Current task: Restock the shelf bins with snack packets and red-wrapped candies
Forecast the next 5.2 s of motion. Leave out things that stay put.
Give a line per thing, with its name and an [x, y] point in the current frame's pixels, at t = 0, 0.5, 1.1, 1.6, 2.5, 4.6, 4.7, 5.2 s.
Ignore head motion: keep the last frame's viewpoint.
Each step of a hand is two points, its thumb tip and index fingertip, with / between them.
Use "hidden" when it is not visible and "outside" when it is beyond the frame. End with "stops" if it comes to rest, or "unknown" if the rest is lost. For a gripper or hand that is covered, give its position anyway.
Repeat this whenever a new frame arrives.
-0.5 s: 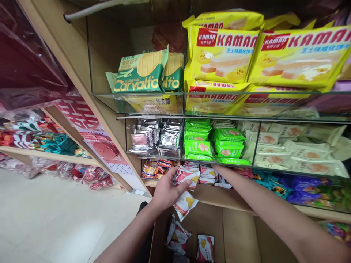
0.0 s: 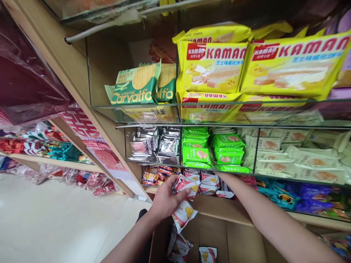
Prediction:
bunch of white and pink snack packets: hidden [184, 200] [204, 209] [204, 204] [207, 206] stops
right hand: [208, 158]/[208, 156] [209, 189]/[207, 181] [215, 196]/[214, 193] [223, 180]/[223, 180] [206, 164]/[204, 165] [201, 165]/[201, 163] [202, 172]/[202, 170] [215, 197]/[207, 185]

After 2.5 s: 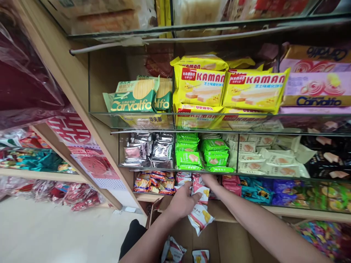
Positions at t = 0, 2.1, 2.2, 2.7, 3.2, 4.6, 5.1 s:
bunch of white and pink snack packets: [200, 209] [201, 210] [201, 209] [200, 210] [200, 213] [202, 218] [203, 218]
right hand: [197, 169]/[195, 170] [193, 170]/[193, 169] [195, 177]/[194, 175] [207, 200]/[200, 189] [209, 191]/[211, 184] [200, 178]/[200, 177] unknown

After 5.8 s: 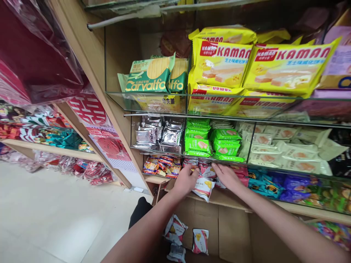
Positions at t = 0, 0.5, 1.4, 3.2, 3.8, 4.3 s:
bunch of white and pink snack packets: [203, 188] [209, 180] [191, 169] hidden [190, 169] [190, 169]
left hand: [200, 169]/[199, 171] [203, 173]/[199, 170] [190, 163]/[186, 164] [183, 178]/[181, 178] [184, 179]/[182, 179] [187, 179]/[184, 179]
right hand: [210, 165]/[210, 170] [211, 181]/[218, 178] [198, 170]/[200, 168] [185, 161]/[183, 159] [209, 180]/[203, 171] [207, 257]/[198, 223]

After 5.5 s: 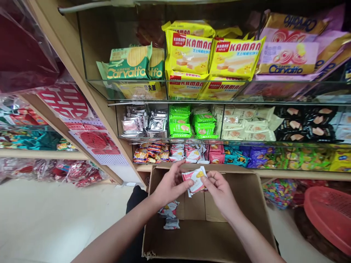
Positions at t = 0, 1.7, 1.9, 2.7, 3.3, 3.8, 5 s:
white and pink snack packet: [195, 180] [190, 156] stops
left hand: [190, 180]/[185, 162] [174, 161]/[174, 163] stops
right hand: [203, 177]/[207, 180] [187, 146]/[186, 146] unknown

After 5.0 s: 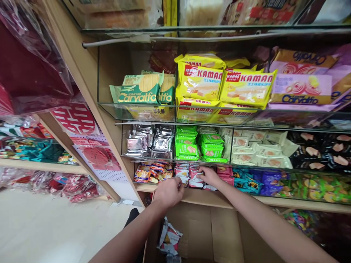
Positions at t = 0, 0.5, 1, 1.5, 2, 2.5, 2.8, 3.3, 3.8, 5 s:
white and pink snack packet: [171, 238] [171, 238] [169, 239] [181, 247] [203, 261] [208, 249] [227, 226] [215, 176] [209, 177] [211, 178]
left hand: [181, 186]/[180, 187] [181, 185]/[180, 186] [183, 186]/[181, 187] [195, 242]/[205, 236] [206, 249]/[208, 256] [210, 250]/[202, 223] [204, 221]/[203, 209] [200, 180]/[200, 172] [194, 178]/[195, 170] [176, 198]/[179, 191]
right hand: [198, 176]/[197, 174] [193, 250]/[185, 242] outside/[167, 237] [183, 261]/[174, 252] [205, 249]/[206, 252] [215, 247]/[210, 236] [234, 233]/[231, 215] [220, 178]/[217, 173] [215, 175]/[211, 176] [190, 255]/[181, 227]

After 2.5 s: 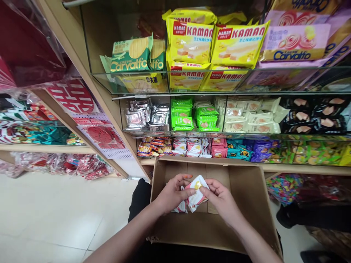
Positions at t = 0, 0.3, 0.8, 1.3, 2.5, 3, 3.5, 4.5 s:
white and pink snack packet: [196, 191] [212, 176] [208, 146] [202, 147] stops
white and pink snack packet: [181, 207] [181, 207] [181, 207] [181, 207] [180, 200] [190, 192] [197, 178] hidden
left hand: [197, 191]/[193, 177] [193, 172]/[194, 166] [195, 150]/[195, 144] [189, 149]/[190, 143] [172, 162]/[174, 158] [171, 162]/[175, 156] [197, 180]/[192, 166] unknown
right hand: [201, 189]/[199, 185] [217, 179]/[217, 169] [212, 147]/[210, 143] [208, 146]/[205, 148] [186, 205]/[179, 188] [193, 194]/[193, 195] [203, 181]/[200, 180] [228, 155]/[226, 161]

